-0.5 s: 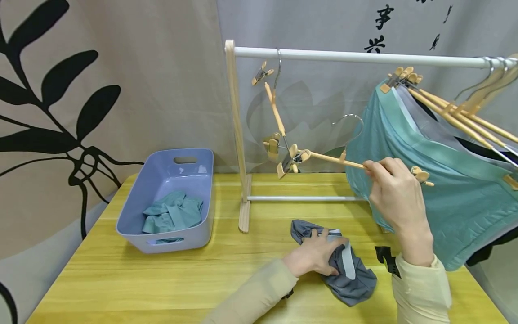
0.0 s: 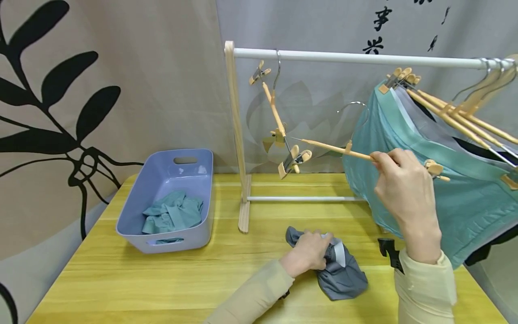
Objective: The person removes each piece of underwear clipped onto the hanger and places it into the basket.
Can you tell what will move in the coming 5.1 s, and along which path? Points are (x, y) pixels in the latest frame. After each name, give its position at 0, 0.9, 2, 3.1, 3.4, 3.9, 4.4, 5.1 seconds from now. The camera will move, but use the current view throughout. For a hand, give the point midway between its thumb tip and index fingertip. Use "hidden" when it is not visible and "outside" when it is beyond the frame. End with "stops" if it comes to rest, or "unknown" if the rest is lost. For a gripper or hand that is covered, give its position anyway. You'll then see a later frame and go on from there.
dark gray underwear: (337, 270) (307, 237) (182, 178) (188, 208) (196, 211) (176, 210) stops
wooden clip hanger: (348, 152) (363, 130) (356, 109) (338, 102) (332, 105) (327, 110) (318, 111) (292, 109)
left hand: (322, 249) (288, 224) (158, 176) (164, 190) (184, 181) (229, 160) (240, 151) (237, 152)
right hand: (370, 159) (388, 139) (388, 116) (373, 108) (368, 112) (361, 117) (350, 118) (318, 113)

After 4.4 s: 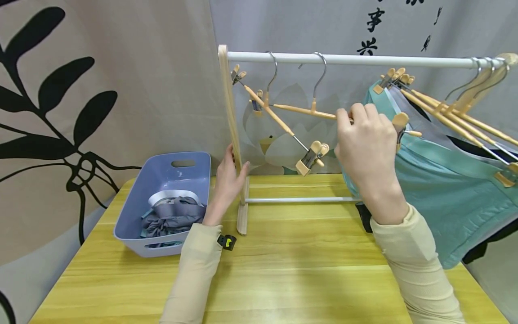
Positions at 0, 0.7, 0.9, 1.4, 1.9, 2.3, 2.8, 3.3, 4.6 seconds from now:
teal underwear: (425, 189) (425, 189) (425, 189) (425, 189) (425, 189) (425, 189) (425, 189) (425, 189) (402, 172)
wooden clip hanger: (313, 112) (288, 111) (282, 111) (270, 111) stops
wooden clip hanger: (266, 108) (260, 107) (254, 107) (245, 107) stops
right hand: (344, 119) (312, 115) (305, 115) (292, 120) (293, 123) (335, 110) (426, 89) (442, 110) (448, 112)

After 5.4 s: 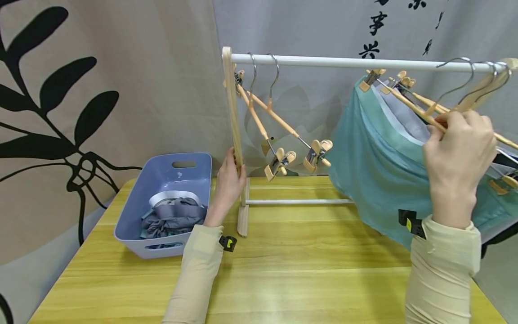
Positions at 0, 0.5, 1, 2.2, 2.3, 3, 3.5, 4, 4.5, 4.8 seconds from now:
teal underwear: (401, 178) (395, 179) (379, 185) (352, 203) (350, 204) (332, 213) (323, 217) (316, 218) (303, 219) (303, 220)
wooden clip hanger: (427, 116) (417, 119) (398, 126) (356, 149) (354, 152) (337, 167) (329, 174) (326, 175) (322, 176) (322, 177)
right hand: (435, 121) (424, 124) (403, 128) (363, 149) (362, 151) (346, 163) (339, 171) (335, 172) (329, 175) (329, 175)

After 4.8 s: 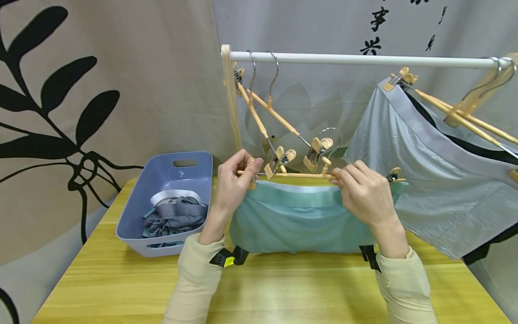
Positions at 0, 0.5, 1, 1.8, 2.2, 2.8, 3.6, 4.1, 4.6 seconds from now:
teal underwear: (303, 219) (308, 230) (331, 241) (332, 245) (332, 246) (332, 247) (337, 240) stops
wooden clip hanger: (323, 176) (323, 176) (322, 177) (312, 183) (309, 185) (301, 189) (294, 187) stops
left hand: (253, 167) (253, 167) (253, 168) (265, 168) (289, 183) (284, 190) (277, 188) (275, 188) (273, 188)
right hand: (330, 174) (330, 175) (330, 176) (316, 181) (313, 184) (320, 183) (360, 177) stops

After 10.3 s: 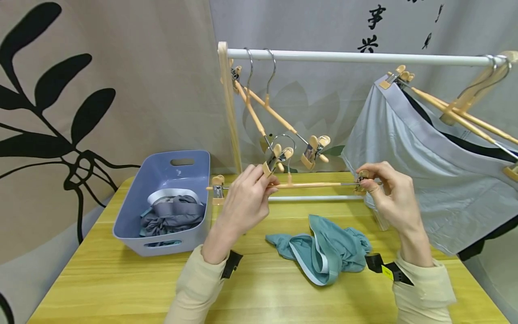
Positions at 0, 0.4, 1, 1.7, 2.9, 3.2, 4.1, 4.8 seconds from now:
teal underwear: (326, 249) (326, 249) (326, 249) (326, 249) (328, 258) (321, 256) (255, 202) (189, 177)
wooden clip hanger: (289, 185) (290, 185) (297, 188) (319, 181) (358, 162) (365, 154) (371, 135) (366, 124)
left hand: (270, 183) (272, 183) (280, 186) (303, 197) (324, 259) (313, 251) (246, 192) (174, 166)
right hand: (354, 177) (348, 167) (314, 187) (336, 182) (379, 166) (386, 160) (396, 141) (391, 127)

